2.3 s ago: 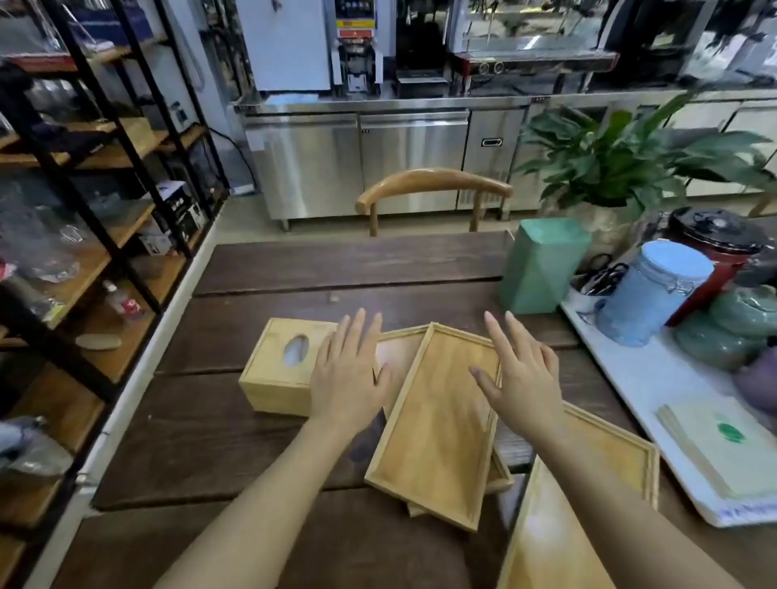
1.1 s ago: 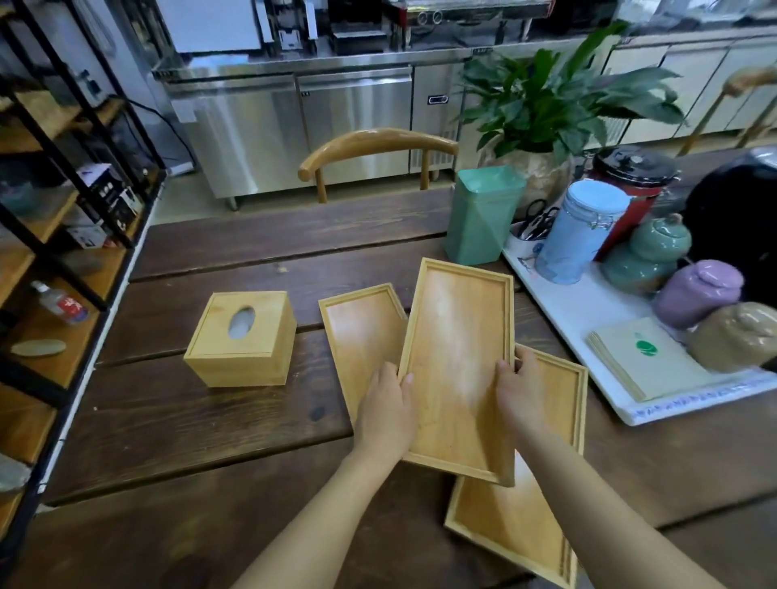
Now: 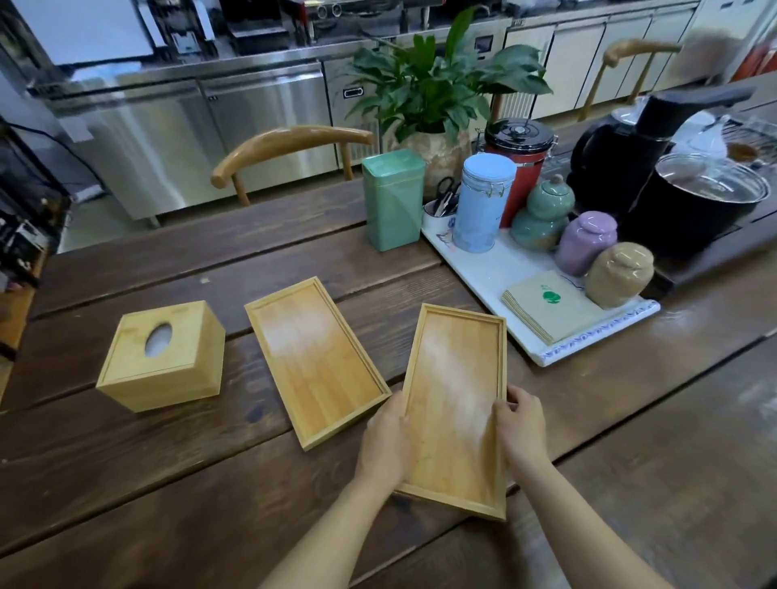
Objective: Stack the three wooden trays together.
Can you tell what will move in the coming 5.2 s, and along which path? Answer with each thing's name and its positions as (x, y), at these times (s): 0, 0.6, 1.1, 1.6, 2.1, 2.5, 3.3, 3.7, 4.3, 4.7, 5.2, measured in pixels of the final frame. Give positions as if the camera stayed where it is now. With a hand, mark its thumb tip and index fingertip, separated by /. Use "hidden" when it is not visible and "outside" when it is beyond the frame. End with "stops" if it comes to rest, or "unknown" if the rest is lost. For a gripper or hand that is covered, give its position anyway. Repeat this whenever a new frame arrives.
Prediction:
rectangular wooden tray: (455, 407) (443, 506) (443, 506) (443, 506) (443, 506) (443, 506) hidden hidden hidden hidden hidden
rectangular wooden tray: (316, 358) (316, 358) (302, 358) (401, 339) (465, 384) (458, 399) stops
left hand: (406, 410)/(415, 390) (311, 384)/(276, 368) (280, 385)/(281, 390) (355, 346)/(366, 339) (415, 392)/(404, 369) (413, 405)/(413, 380) (415, 413)/(410, 386) (416, 508)/(416, 470) (406, 492)/(409, 479) (405, 411)/(392, 397) (411, 413)/(410, 391)
right hand: (498, 402)/(487, 402) (354, 364)/(375, 335) (341, 358)/(356, 353) (446, 346)/(451, 369) (510, 401)/(518, 413) (503, 411)/(510, 425) (481, 418)/(491, 414) (473, 528)/(475, 486) (479, 524)/(487, 497) (498, 439)/(513, 421) (494, 434)/(491, 410)

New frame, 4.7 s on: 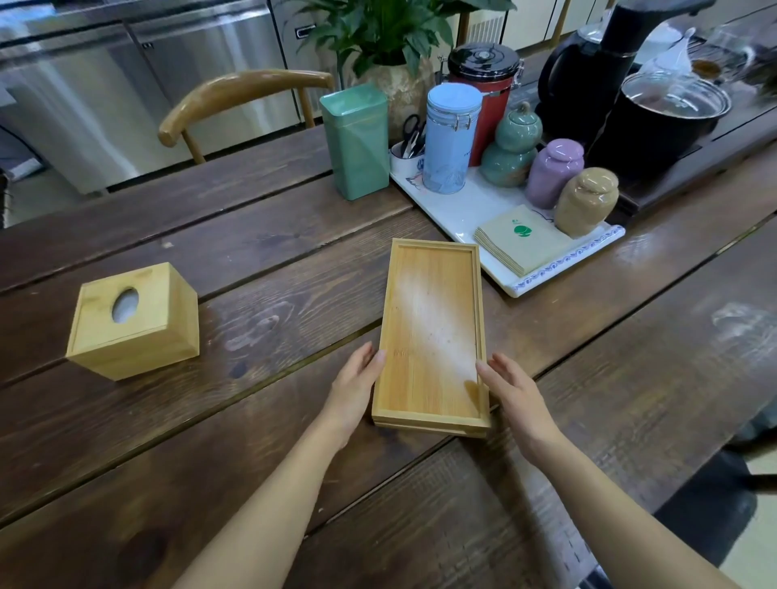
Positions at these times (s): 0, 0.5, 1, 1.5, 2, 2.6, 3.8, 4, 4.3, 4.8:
rectangular wooden tray: (433, 332) (433, 331) (434, 328) (414, 266) (411, 229) (421, 224) (422, 223) (423, 222) (424, 213) (424, 215)
left hand: (385, 347)/(372, 339) (392, 350)/(389, 331) (395, 337)/(392, 315) (389, 293)/(383, 272) (394, 260)/(376, 248) (395, 251)/(372, 238) (363, 203)/(347, 205) (362, 208)/(344, 208) (380, 224)/(363, 218) (404, 239)/(373, 239)
right hand: (475, 364)/(490, 349) (471, 359)/(468, 340) (464, 353)/(470, 328) (454, 295)/(444, 276) (442, 240)/(435, 228) (464, 246)/(452, 222) (407, 183)/(403, 175) (412, 187)/(403, 181) (433, 209)/(425, 195) (449, 234)/(444, 210)

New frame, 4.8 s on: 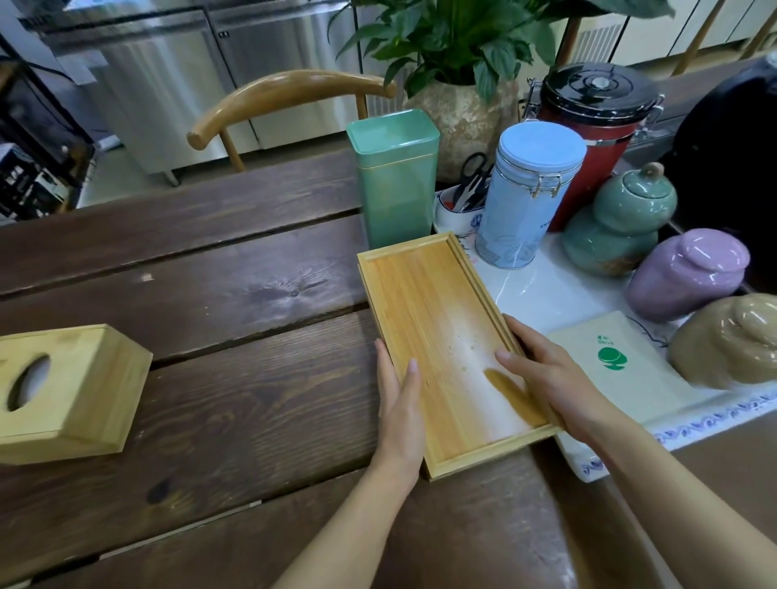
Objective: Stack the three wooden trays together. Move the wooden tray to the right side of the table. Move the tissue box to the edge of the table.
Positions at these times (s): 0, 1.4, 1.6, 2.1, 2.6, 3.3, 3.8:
rectangular wooden tray: (452, 347) (213, 390) (213, 390) (213, 390) hidden hidden hidden
wooden tissue box: (61, 392) (81, 388) (77, 388) outside outside outside outside
left hand: (422, 353)/(382, 330) outside/(12, 385) (2, 403)/(17, 380) outside outside unknown
right hand: (494, 352)/(494, 310) (22, 382)/(93, 350) (23, 387)/(77, 351) outside outside outside outside

